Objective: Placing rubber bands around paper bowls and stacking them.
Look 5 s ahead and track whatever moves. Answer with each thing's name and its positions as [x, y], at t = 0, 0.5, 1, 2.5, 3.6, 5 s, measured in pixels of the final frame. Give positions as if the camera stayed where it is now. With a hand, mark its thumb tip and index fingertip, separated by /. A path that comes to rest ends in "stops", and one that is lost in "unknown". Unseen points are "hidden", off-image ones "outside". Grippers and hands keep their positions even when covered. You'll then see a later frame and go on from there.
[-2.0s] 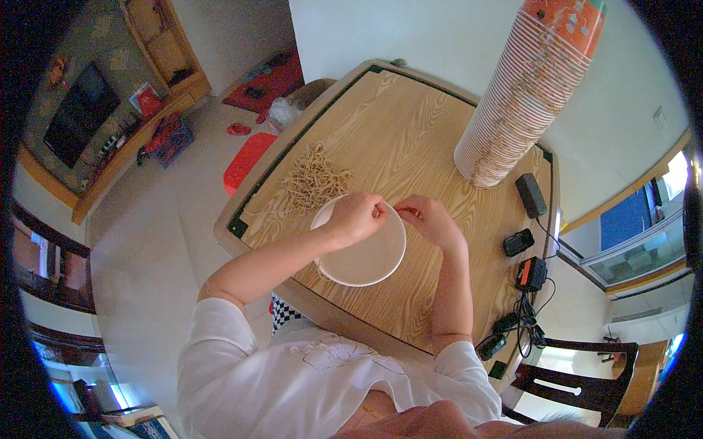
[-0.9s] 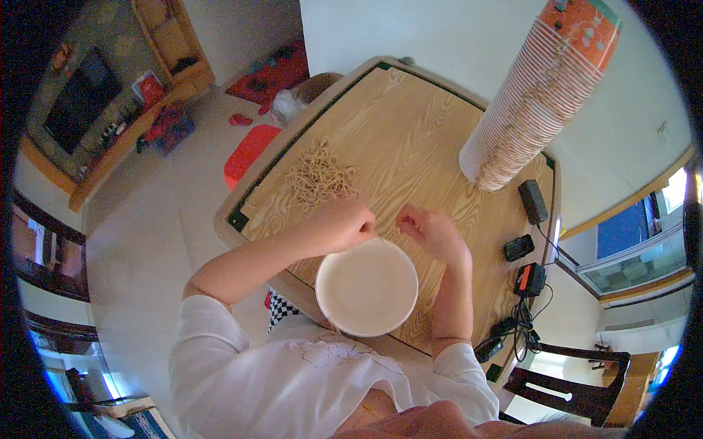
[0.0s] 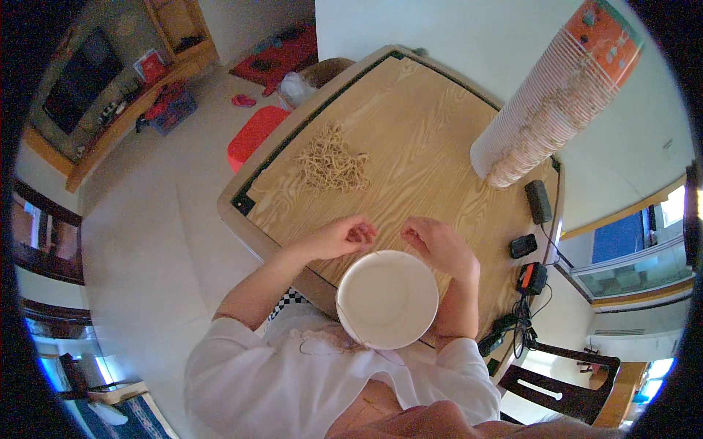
orange paper bowl with white inside: [387, 299] [391, 292] [406, 299] [405, 301] [405, 294] [406, 291]
tan rubber band: [368, 250] [409, 237] [411, 248] [407, 249] [407, 240] [405, 237]
left hand: [367, 248]/[372, 237] [399, 239]/[404, 240] [402, 251]/[405, 247] [402, 240]/[403, 246] [404, 242]/[407, 240] [398, 227]/[399, 226]
right hand: [406, 237]/[410, 234] [415, 225]/[418, 223] [415, 235]/[417, 232] [417, 248]/[420, 244] [412, 239]/[413, 230] [419, 235]/[421, 230]

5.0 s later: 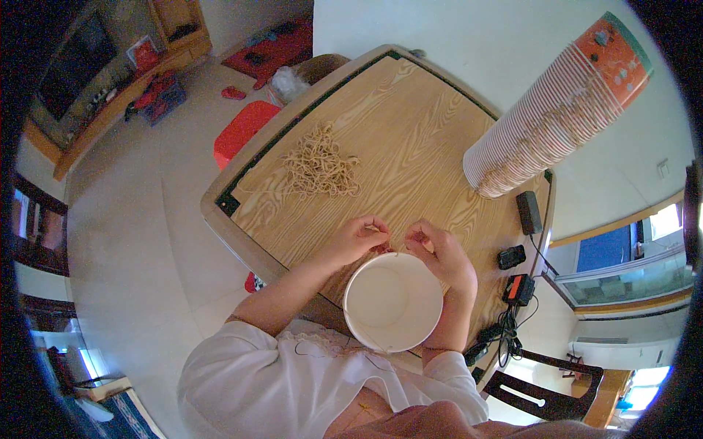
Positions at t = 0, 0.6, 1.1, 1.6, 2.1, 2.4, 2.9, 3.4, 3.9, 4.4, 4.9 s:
orange paper bowl with white inside: [393, 302] [391, 313] [385, 311] [388, 302] [356, 252] [343, 260] [370, 302] [378, 308] [377, 313] [374, 318] [385, 258]
tan rubber band: [393, 246] [382, 264] [373, 243] [364, 220] [355, 197] [347, 207] [382, 253] [382, 251] [383, 259] [379, 269] [392, 220]
left hand: [387, 236]/[388, 234] [363, 239]/[369, 234] [390, 245]/[404, 217] [380, 255]/[376, 242] [329, 215]/[324, 214] [316, 221]/[311, 217] [351, 262]/[345, 260] [367, 258]/[367, 250] [373, 261]/[378, 253] [359, 270]/[356, 263] [354, 241]/[358, 214]
right hand: [408, 245]/[410, 240] [399, 268]/[400, 256] [409, 252]/[412, 239] [441, 242]/[443, 234] [376, 290]/[380, 277] [412, 284]/[423, 278] [404, 256]/[394, 246] [390, 251]/[388, 249] [389, 258]/[388, 255] [391, 268]/[386, 266] [422, 241]/[414, 238]

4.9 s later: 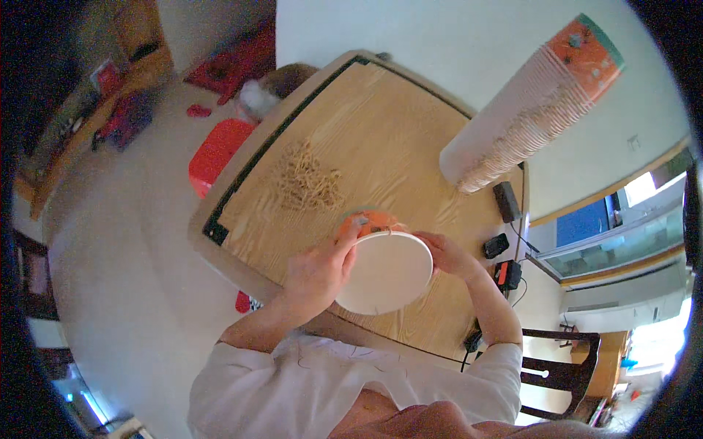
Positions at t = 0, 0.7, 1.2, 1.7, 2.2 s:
orange paper bowl with white inside: [382, 267] [640, 55] [590, 60] hidden hidden

